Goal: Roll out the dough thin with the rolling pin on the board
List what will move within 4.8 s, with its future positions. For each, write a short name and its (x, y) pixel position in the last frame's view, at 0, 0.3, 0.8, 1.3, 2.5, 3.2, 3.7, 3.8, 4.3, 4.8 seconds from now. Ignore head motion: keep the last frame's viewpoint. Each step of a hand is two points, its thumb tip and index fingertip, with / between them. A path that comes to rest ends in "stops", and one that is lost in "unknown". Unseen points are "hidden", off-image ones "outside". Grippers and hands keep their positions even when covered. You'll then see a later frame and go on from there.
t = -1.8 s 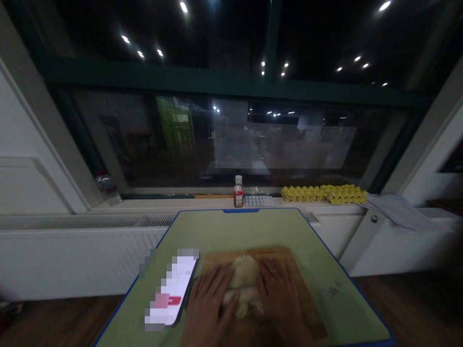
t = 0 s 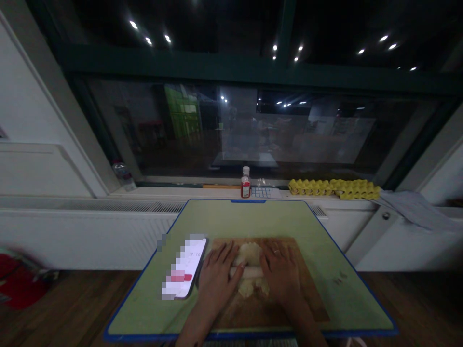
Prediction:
wooden rolling pin: (250, 272) (250, 283) (251, 276) (251, 279) (251, 269) (248, 251) (247, 243) stops
left hand: (240, 265)/(239, 247) (239, 286)/(241, 261) (242, 275)/(242, 257) (241, 280)/(242, 260) (242, 261)/(240, 245) (240, 231)/(237, 224) (236, 218)/(233, 218) stops
right hand: (264, 258)/(259, 247) (266, 274)/(262, 258) (263, 267)/(259, 253) (265, 274)/(260, 262) (266, 254)/(259, 242) (255, 228)/(254, 224) (257, 217)/(255, 216) (256, 216)/(255, 216) (254, 215)/(254, 217) (251, 222)/(255, 218)

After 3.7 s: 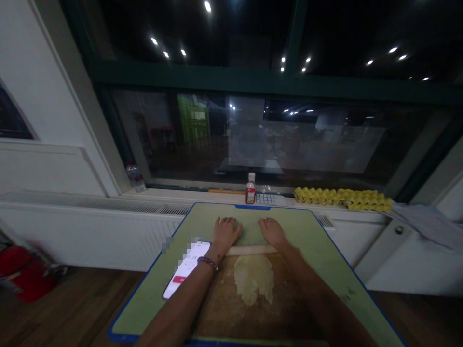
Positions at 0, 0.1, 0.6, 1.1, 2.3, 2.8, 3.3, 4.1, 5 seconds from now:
wooden rolling pin: (251, 250) (251, 249) (251, 248) (251, 249) (252, 256) (253, 269) (254, 283) stops
left hand: (240, 224)/(238, 223) (240, 223)/(238, 223) (240, 222)/(236, 224) (241, 224)/(238, 227) (243, 238)/(242, 234) (245, 255)/(244, 243) (244, 278)/(242, 256) (246, 283)/(247, 267) (246, 284)/(249, 272)
right hand: (261, 224)/(259, 223) (261, 223)/(259, 223) (259, 222)/(259, 223) (255, 228)/(260, 225) (261, 237)/(261, 231) (263, 248)/(265, 237) unknown

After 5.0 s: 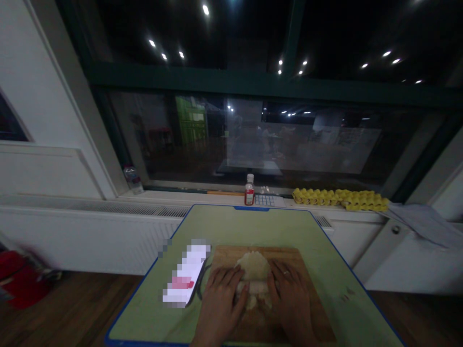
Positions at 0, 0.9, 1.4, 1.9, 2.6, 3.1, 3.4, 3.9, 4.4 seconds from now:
wooden rolling pin: (254, 287) (254, 287) (254, 287) (254, 286) (253, 295) (254, 281) (253, 297) (254, 285) (253, 301)
left hand: (245, 286)/(248, 274) (244, 287)/(247, 275) (244, 287)/(247, 275) (242, 281)/(242, 255) (242, 302)/(244, 275) (245, 273)/(245, 255) (241, 304)/(245, 277) (245, 279)/(245, 257) (240, 313)/(244, 285)
right hand: (268, 283)/(266, 269) (267, 285)/(266, 271) (273, 277)/(267, 268) (265, 284)/(265, 270) (271, 296)/(266, 277) (259, 288)/(262, 266) (271, 298)/(268, 276) (261, 285)/(262, 267) (272, 304)/(269, 281)

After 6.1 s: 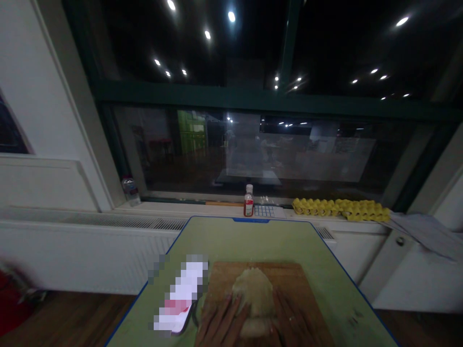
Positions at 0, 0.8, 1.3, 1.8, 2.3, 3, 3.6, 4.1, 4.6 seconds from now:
wooden rolling pin: (255, 328) (254, 327) (254, 304) (253, 324) (254, 307) (254, 303) (255, 322) (254, 310) (254, 319)
left hand: (241, 337)/(249, 308) (244, 334)/(249, 303) (247, 299)/(248, 273) (243, 327)/(249, 298) (251, 308)/(250, 285) (250, 300)/(248, 272) (246, 330)/(247, 296) (250, 317)/(249, 282) (247, 335)/(249, 299)
right hand: (275, 322)/(271, 297) (274, 318)/(268, 299) (265, 295)/(261, 280) (271, 317)/(266, 299) (260, 307)/(262, 286) (266, 297)/(261, 282) (272, 316)/(265, 294) (265, 308)/(263, 286) (271, 315)/(265, 290)

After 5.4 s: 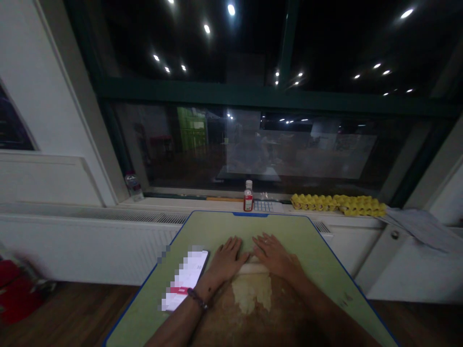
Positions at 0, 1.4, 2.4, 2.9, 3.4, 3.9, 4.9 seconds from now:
wooden rolling pin: (252, 268) (256, 308) (256, 300) (257, 309) (257, 297) (277, 259) (285, 250)
pale flattened dough: (252, 286) (254, 284) (255, 285) (254, 285) (255, 286) (256, 285) (252, 273)
left hand: (248, 255)/(242, 242) (251, 327)/(250, 288) (252, 313)/(250, 278) (253, 331)/(251, 290) (253, 300)/(252, 268) (247, 278)/(249, 253) (250, 255)/(248, 256)
right hand: (256, 250)/(254, 241) (272, 314)/(274, 285) (270, 304)/(271, 276) (274, 319)/(272, 288) (265, 304)/(265, 277) (293, 283)/(293, 277) (298, 279)/(294, 269)

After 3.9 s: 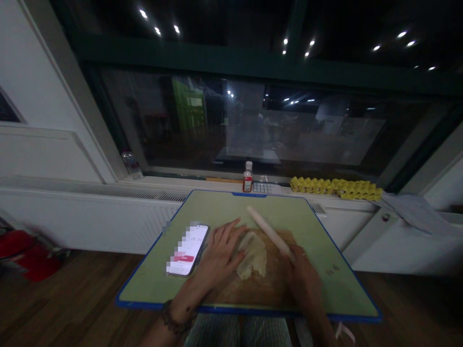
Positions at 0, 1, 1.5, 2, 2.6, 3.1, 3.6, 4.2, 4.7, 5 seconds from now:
wooden rolling pin: (272, 234) (281, 227) (280, 227) (277, 228) (259, 241) (252, 259) (250, 266) (247, 282) (249, 269) (247, 282)
pale flattened dough: (252, 255) (248, 245) (247, 256) (245, 262) (246, 261) (250, 259) stops
left hand: (244, 249)/(247, 228) (247, 230)/(245, 231) (246, 272)/(256, 268) (249, 290)/(251, 265) (248, 286)/(249, 268) (228, 264)/(230, 247) (233, 247)/(233, 236) (232, 280)/(232, 251) (234, 258)/(233, 240) (232, 286)/(233, 257)
right hand: (286, 255)/(286, 249) (290, 251)/(288, 243) (290, 252)/(288, 246) (289, 254)/(287, 249) (280, 259)/(276, 252) (269, 266)/(267, 258) (274, 259)/(268, 244) (273, 290)/(273, 262) (270, 263)/(267, 245) (271, 288)/(274, 261)

